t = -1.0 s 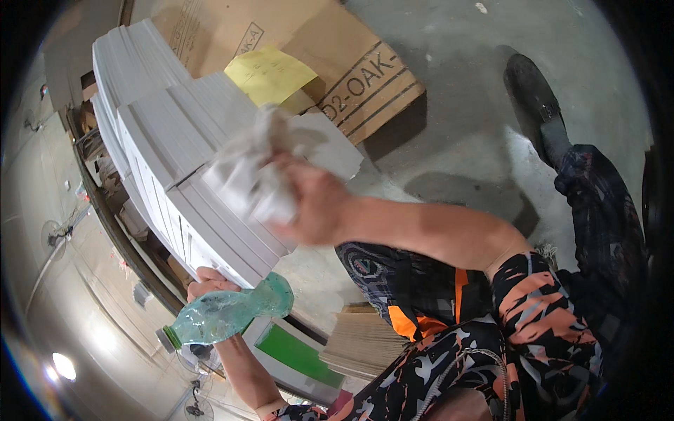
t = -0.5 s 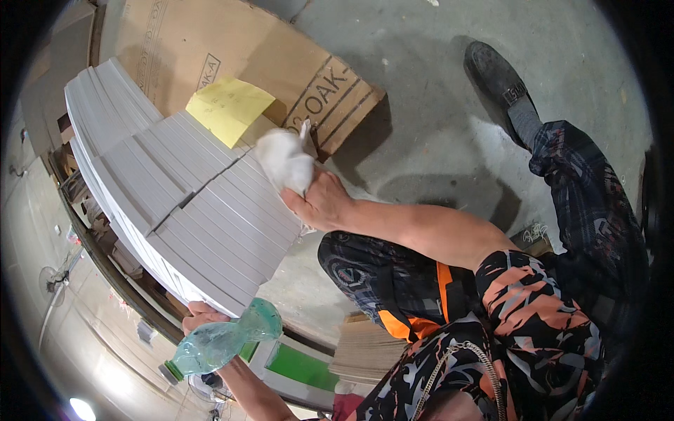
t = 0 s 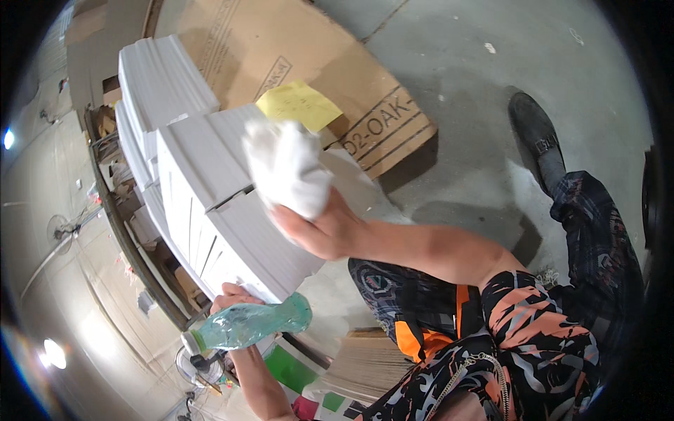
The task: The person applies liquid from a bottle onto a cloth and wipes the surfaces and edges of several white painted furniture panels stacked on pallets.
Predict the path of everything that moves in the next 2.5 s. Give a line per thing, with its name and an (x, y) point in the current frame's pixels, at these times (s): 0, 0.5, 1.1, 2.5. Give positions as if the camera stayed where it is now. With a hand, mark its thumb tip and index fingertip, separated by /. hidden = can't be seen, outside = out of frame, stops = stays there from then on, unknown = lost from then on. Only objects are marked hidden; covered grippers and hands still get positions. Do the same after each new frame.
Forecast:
white wiping cloth: (288, 166) (202, 140) (251, 166) (285, 177)
right hand: (277, 219)/(269, 201) (217, 196)/(222, 178) (246, 196)/(236, 173) (301, 199)/(291, 177)

